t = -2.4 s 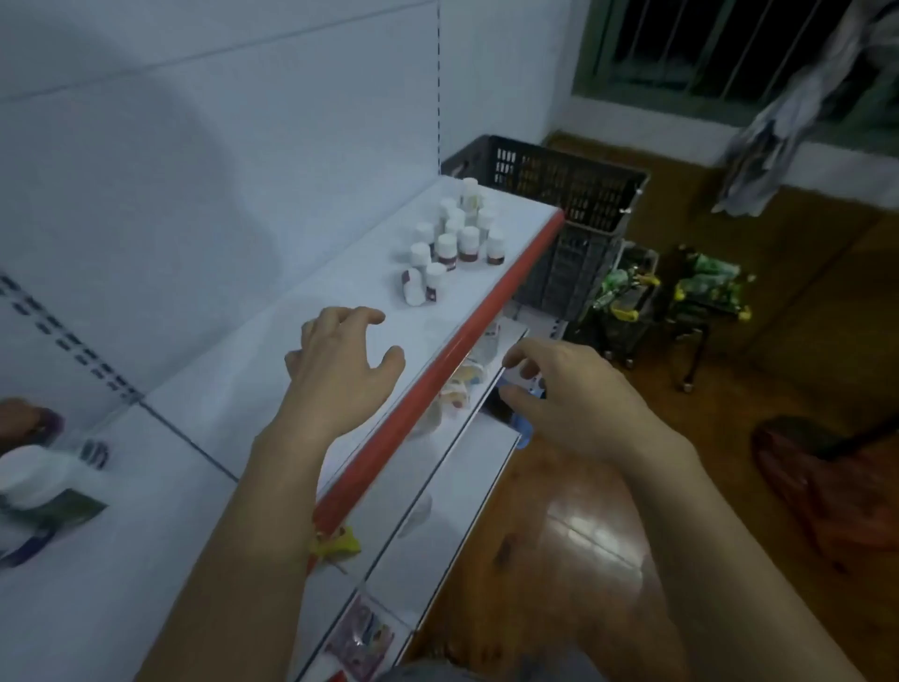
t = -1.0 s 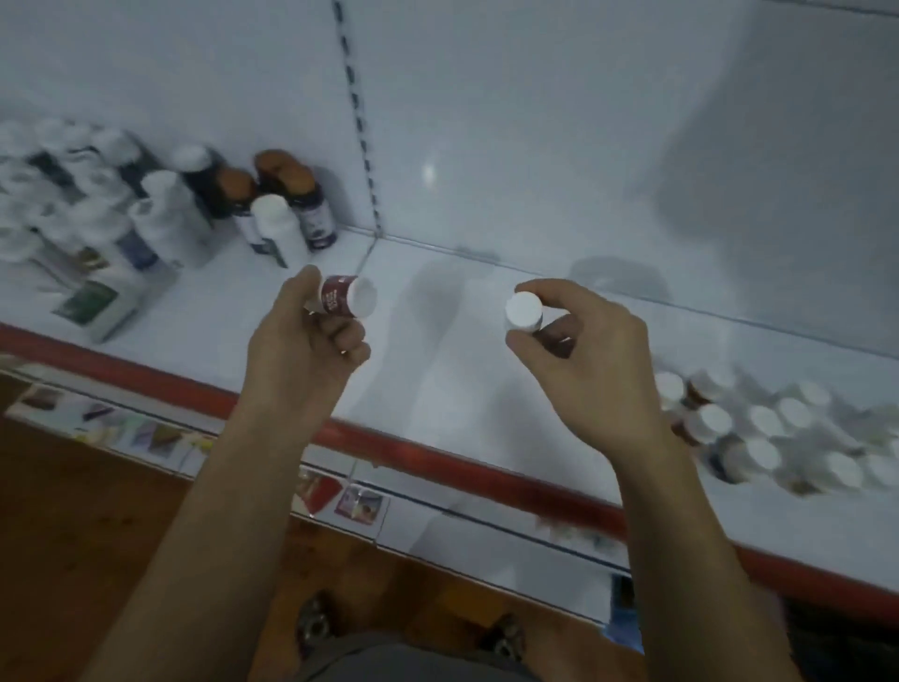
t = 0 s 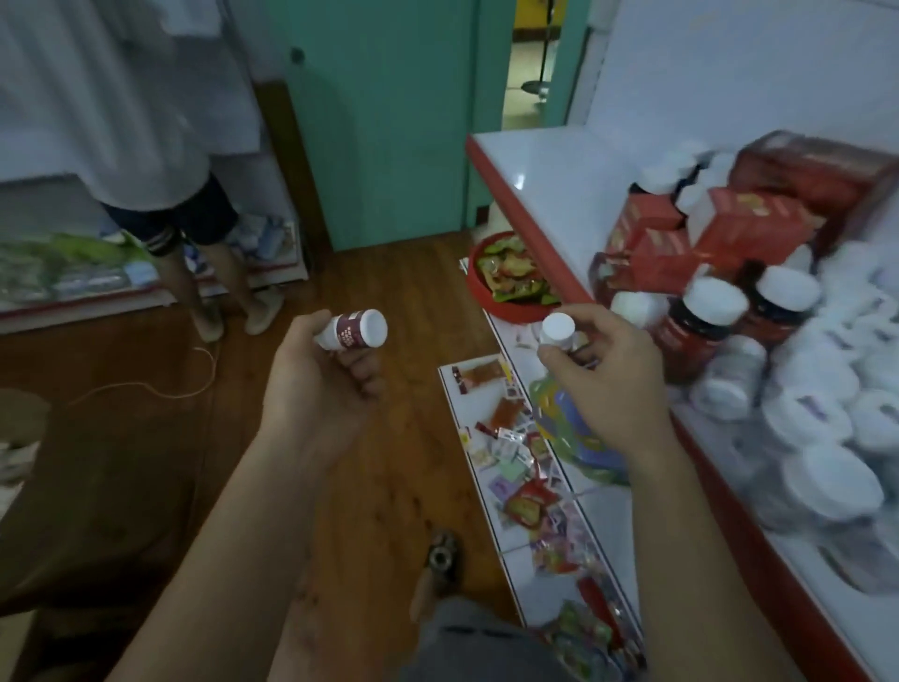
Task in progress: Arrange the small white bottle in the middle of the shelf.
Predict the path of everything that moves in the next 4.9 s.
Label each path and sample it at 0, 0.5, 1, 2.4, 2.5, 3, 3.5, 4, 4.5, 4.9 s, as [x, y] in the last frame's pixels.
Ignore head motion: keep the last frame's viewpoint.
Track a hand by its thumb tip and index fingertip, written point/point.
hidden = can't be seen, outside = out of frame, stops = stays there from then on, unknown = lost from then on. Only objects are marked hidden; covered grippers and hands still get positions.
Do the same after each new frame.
small white bottle with dark red label: [353, 330] [395, 159] [570, 112] [595, 125] stops
small white bottle with dark red label: [559, 333] [519, 156] [608, 140] [604, 130] stops
large dark bottle with pink and white label: hidden [671, 165] [671, 165] [671, 165] [671, 165] [630, 145] [679, 93] hidden hidden hidden
large dark bottle with red Fe label: hidden [658, 180] [658, 180] [658, 180] [654, 176] [638, 158] [788, 193] hidden hidden hidden
left hand: [337, 320]/[358, 329] [386, 149]/[395, 157] [581, 111]/[575, 113] [580, 120]/[585, 104] [607, 117]/[628, 101] [635, 132]/[646, 118] [699, 69]/[713, 38] unknown
right hand: [542, 350]/[547, 324] [510, 161]/[514, 148] [596, 139]/[609, 128] [603, 124]/[623, 111] [634, 120]/[659, 112] [639, 140]/[666, 123] [854, 118]/outside unknown

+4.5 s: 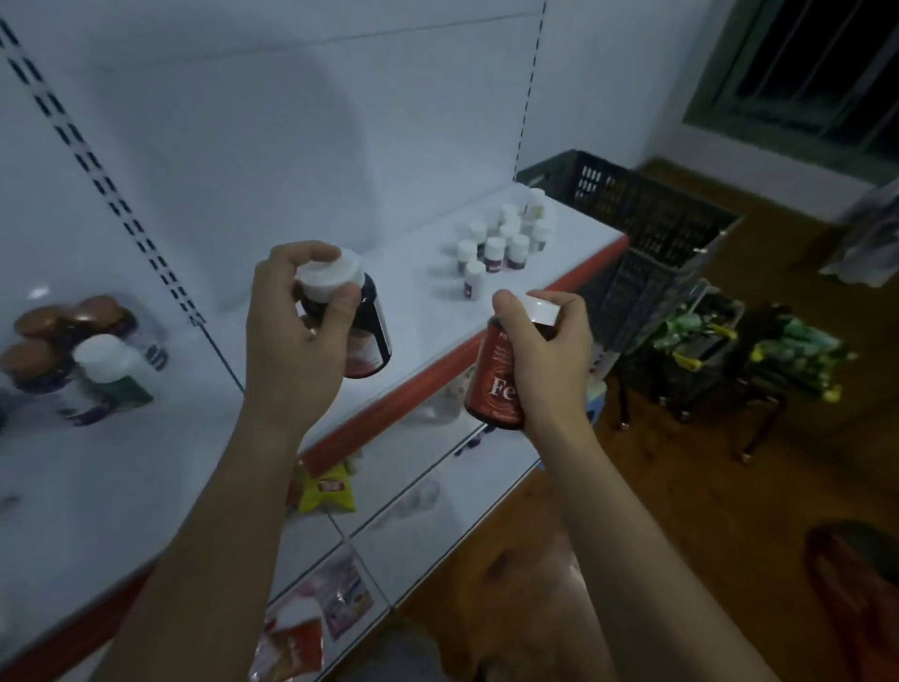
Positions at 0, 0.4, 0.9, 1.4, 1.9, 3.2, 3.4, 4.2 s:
large dark bottle with pink and white label: [346, 315] [325, 269] [312, 244] stops
large dark bottle with red Fe label: [508, 363] [412, 260] [380, 225] stops
small white bottle with dark red label: [473, 280] [473, 280] [473, 280] [471, 277] [309, 405] hidden hidden hidden
small white bottle with yellow label: hidden hidden hidden [470, 246] [338, 288] hidden hidden hidden
left hand: [347, 285]/[334, 259] [333, 245]/[319, 220] [316, 224]/[295, 200] [499, 270]/[475, 258] [337, 377]/[296, 381] unknown
right hand: [498, 296]/[526, 301] [400, 221]/[416, 198] [411, 199]/[407, 168] [476, 253]/[450, 248] [343, 295]/[326, 287] unknown

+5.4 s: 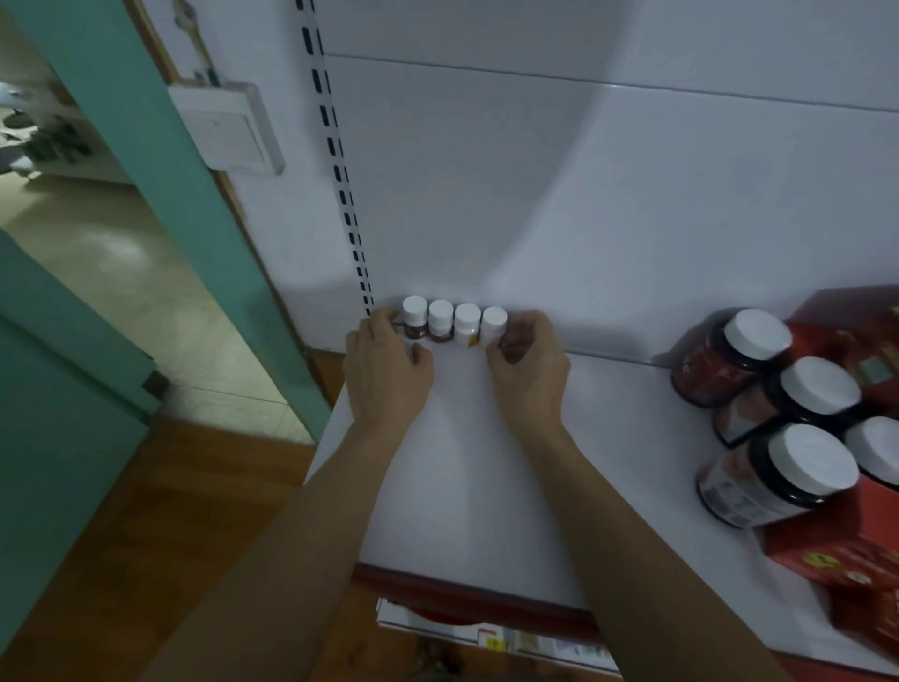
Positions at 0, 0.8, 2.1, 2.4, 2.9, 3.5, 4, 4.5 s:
large dark bottle with pink and white label: [789, 401] [789, 401] outside outside outside outside outside outside
large dark bottle with pink and white label: [777, 475] [738, 476] outside outside outside outside outside outside
left hand: [417, 349]/[395, 324] [779, 362]/[837, 351] outside outside outside outside outside outside
right hand: [496, 346]/[508, 333] [770, 468]/[773, 410] unknown

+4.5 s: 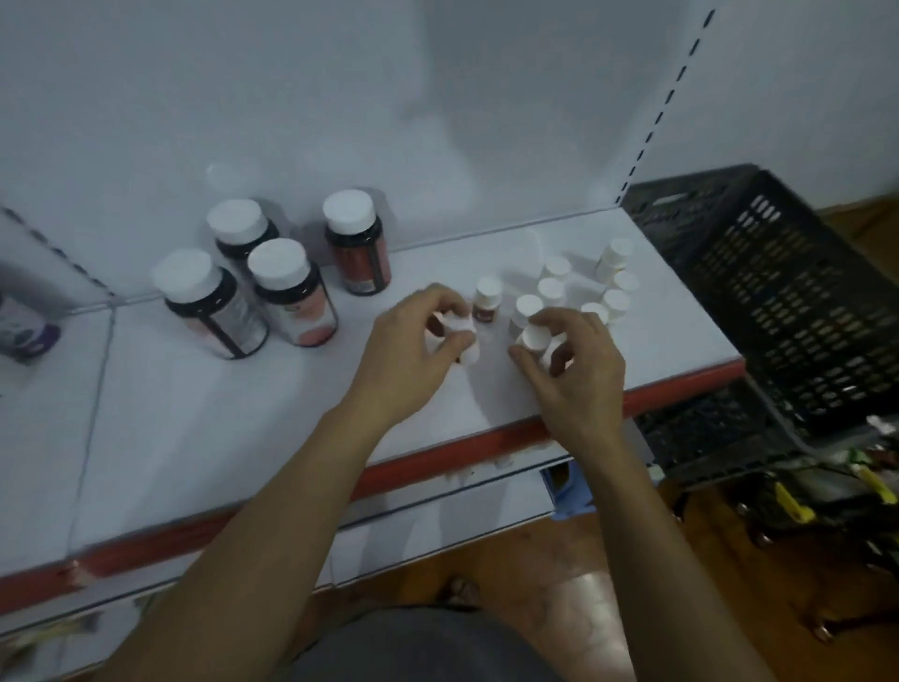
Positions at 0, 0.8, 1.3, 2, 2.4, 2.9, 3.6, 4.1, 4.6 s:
small white bottle with dark red label: [459, 336] hidden hidden hidden outside outside outside hidden hidden
small white bottle with dark label: [534, 342] outside hidden hidden outside outside stops

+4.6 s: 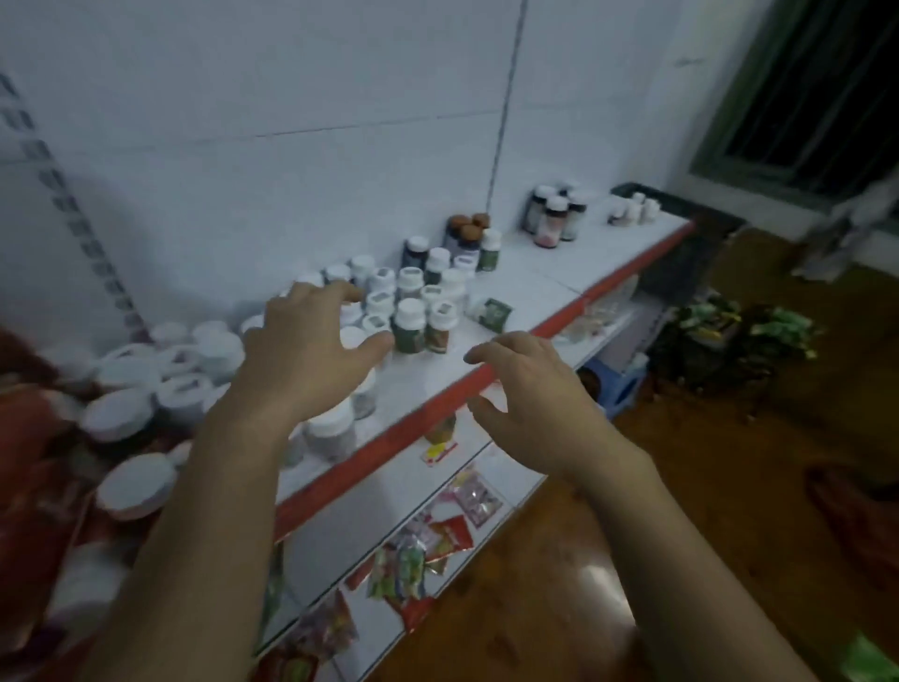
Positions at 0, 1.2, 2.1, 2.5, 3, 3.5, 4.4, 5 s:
small white bottle with dark red label: hidden [644, 199] [631, 205] [604, 235] [605, 434] outside outside outside
small white bottle: hidden [659, 201] [635, 212] [595, 230] [532, 381] outside outside outside
left hand: [398, 332]/[368, 295] [631, 252]/[616, 240] [620, 225]/[613, 223] [581, 262]/[573, 258] [560, 454]/[541, 465] outside outside outside
right hand: [469, 390]/[466, 347] [657, 236]/[654, 223] [626, 222]/[624, 220] [587, 245]/[587, 240] [533, 406]/[527, 394] outside outside outside

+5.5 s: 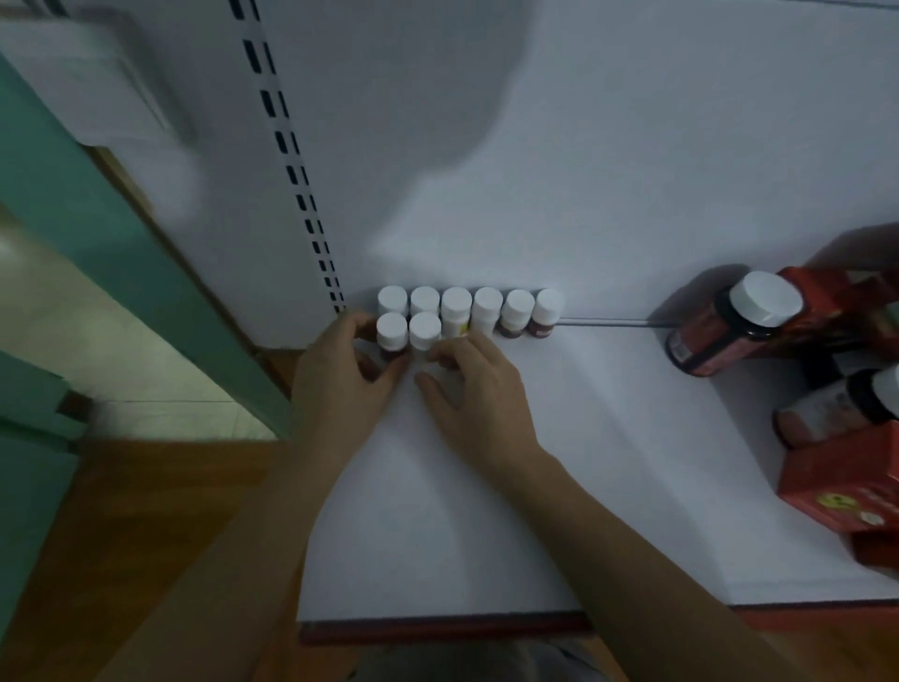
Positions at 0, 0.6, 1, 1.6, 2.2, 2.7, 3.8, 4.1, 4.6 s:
small white bottle with dark red label: [392, 335] [429, 348] hidden hidden hidden hidden hidden hidden hidden
large dark bottle with pink and white label: [840, 408] [840, 408] [840, 408] [828, 378] outside outside outside outside outside
small red carton with yellow cartoon: [843, 481] [843, 481] [860, 475] [843, 476] outside outside outside outside outside
left hand: [412, 353]/[386, 333] [615, 427]/[624, 405] outside outside outside outside outside outside outside
right hand: [423, 377]/[435, 363] [644, 450]/[632, 417] outside [893, 518]/outside outside outside outside outside outside

